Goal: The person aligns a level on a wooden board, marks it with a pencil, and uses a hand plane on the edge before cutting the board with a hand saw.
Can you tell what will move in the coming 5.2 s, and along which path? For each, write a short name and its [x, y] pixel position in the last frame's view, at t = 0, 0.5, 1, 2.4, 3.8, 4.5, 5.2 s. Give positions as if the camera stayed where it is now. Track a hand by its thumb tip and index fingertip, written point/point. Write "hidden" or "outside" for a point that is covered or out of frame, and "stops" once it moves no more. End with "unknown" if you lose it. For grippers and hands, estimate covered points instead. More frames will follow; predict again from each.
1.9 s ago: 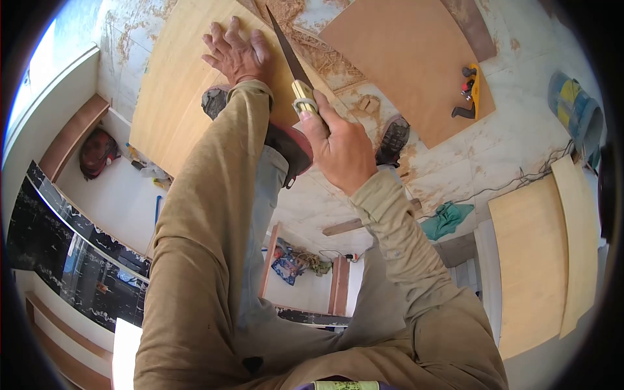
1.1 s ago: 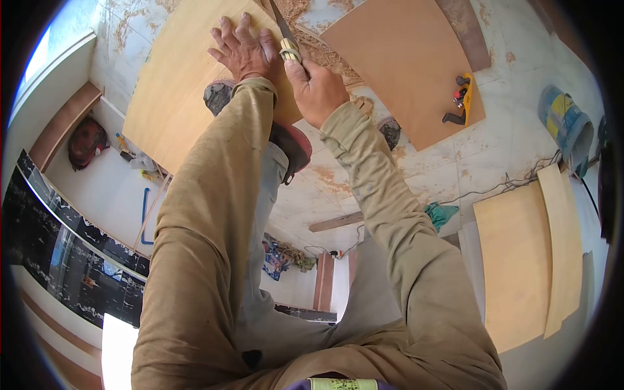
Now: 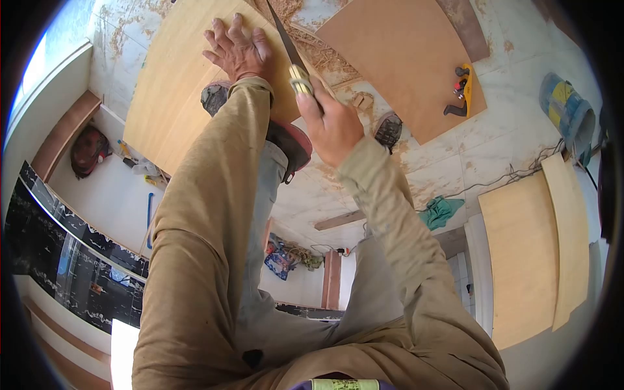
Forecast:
narrow hand saw with pale yellow handle: [295, 62] [305, 83] [278, 44] [284, 45] [293, 58] [299, 70] [309, 89]
right hand: [299, 92]/[308, 78] [322, 120]/[323, 112] [301, 69]/[307, 86] [291, 75]/[300, 57] [303, 89]/[311, 76] [307, 105]/[316, 90] [314, 114]/[322, 96]

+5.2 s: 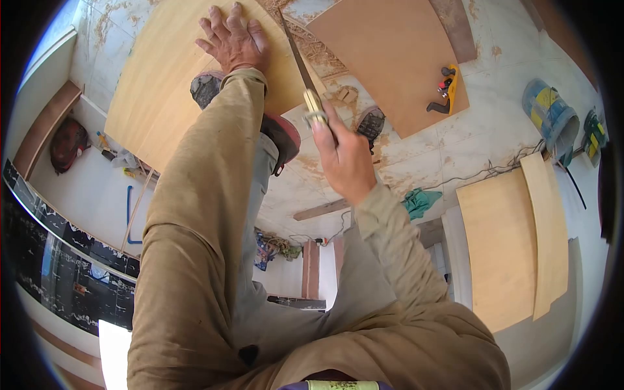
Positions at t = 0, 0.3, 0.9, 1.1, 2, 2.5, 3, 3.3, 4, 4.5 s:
narrow hand saw with pale yellow handle: [308, 85] [306, 84] [279, 33] [306, 78] [281, 33] [316, 85] [315, 94] [313, 92] [306, 75] [318, 97]
right hand: [313, 110]/[318, 92] [312, 109]/[313, 90] [297, 76]/[305, 62] [317, 112]/[322, 96] [294, 60]/[295, 59] [330, 113]/[326, 108] [329, 131]/[330, 110] [321, 121]/[323, 99] [317, 115]/[320, 97] [331, 134]/[333, 109]

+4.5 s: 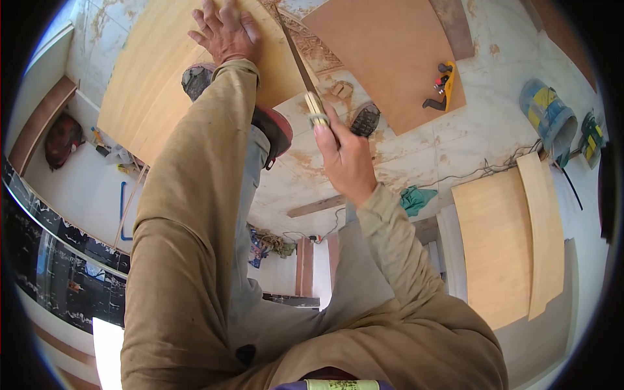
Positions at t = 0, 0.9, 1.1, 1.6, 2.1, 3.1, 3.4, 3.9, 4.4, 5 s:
narrow hand saw with pale yellow handle: [309, 88] [305, 82] [296, 62] [295, 57] [303, 73] [317, 96] [310, 80] [302, 71] [282, 35] [312, 89]
right hand: [321, 125]/[325, 101] [315, 128]/[323, 110] [302, 91]/[310, 77] [302, 92]/[307, 81] [314, 110]/[315, 102] [326, 125]/[325, 107] [321, 119]/[321, 104] [312, 104]/[316, 90] [291, 60]/[294, 48] [328, 124]/[324, 111]

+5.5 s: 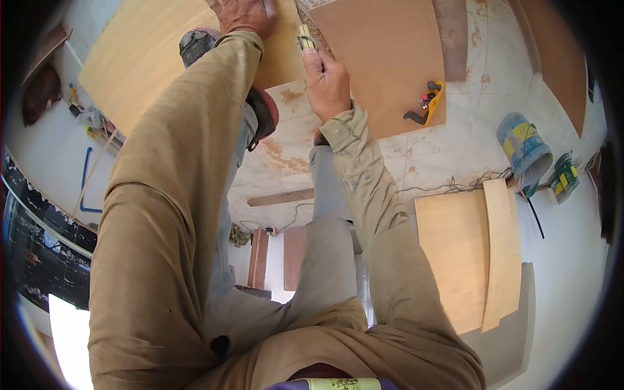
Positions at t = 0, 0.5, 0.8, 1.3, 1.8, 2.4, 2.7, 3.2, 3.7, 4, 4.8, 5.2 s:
narrow hand saw with pale yellow handle: [303, 26] [319, 88] [307, 31] [322, 106] [308, 30] [324, 106] [315, 60] [326, 119] [314, 47] [326, 117] [323, 90] [319, 71]
right hand: [308, 63]/[311, 49] [324, 130]/[327, 106] [306, 64]/[311, 52] [322, 134]/[331, 110] [306, 56]/[312, 49] [322, 135]/[327, 113] [315, 96]/[321, 81] [326, 143]/[330, 123] [313, 78]/[318, 67] [325, 136]/[329, 114] [324, 128]/[328, 106] [318, 103]/[324, 86]

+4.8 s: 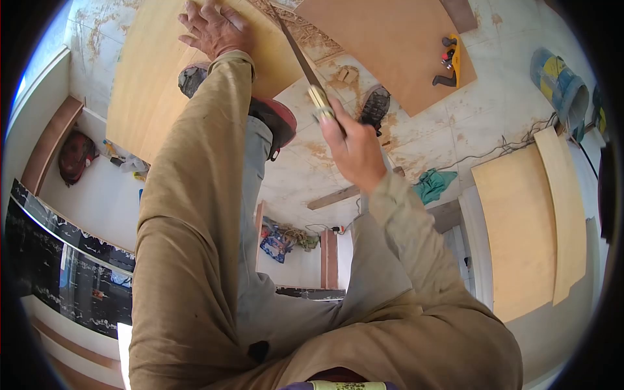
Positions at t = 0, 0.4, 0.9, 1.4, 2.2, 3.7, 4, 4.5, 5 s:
narrow hand saw with pale yellow handle: [313, 81] [305, 64] [284, 35] [336, 93] [289, 41] [285, 34] [322, 91] [314, 57] [320, 98]
right hand: [326, 119]/[327, 95] [314, 96]/[319, 76] [295, 73]/[302, 54] [336, 137]/[345, 110] [295, 77]/[309, 64] [294, 65]/[302, 50] [333, 130]/[339, 104] [322, 88]/[322, 76] [327, 139]/[339, 116]

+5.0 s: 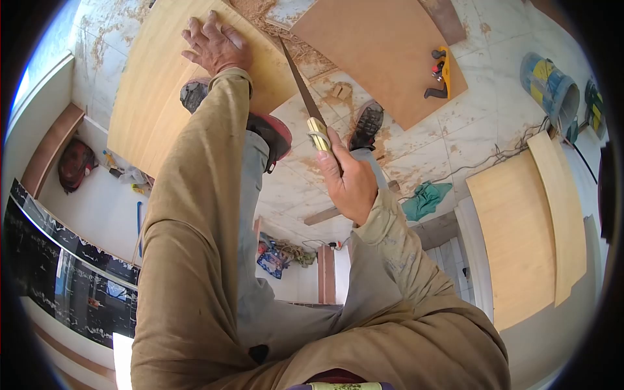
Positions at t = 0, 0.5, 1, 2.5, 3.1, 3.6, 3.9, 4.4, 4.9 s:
narrow hand saw with pale yellow handle: [313, 112] [303, 95] [279, 47] [288, 62] [314, 97] [316, 118] [316, 108] [296, 71] [297, 72]
right hand: [319, 150]/[331, 129] [311, 131]/[319, 112] [286, 77]/[295, 64] [295, 101]/[304, 82] [326, 136]/[330, 116] [327, 153]/[333, 132] [324, 147]/[330, 123] [303, 102]/[310, 88] [303, 105]/[310, 91]

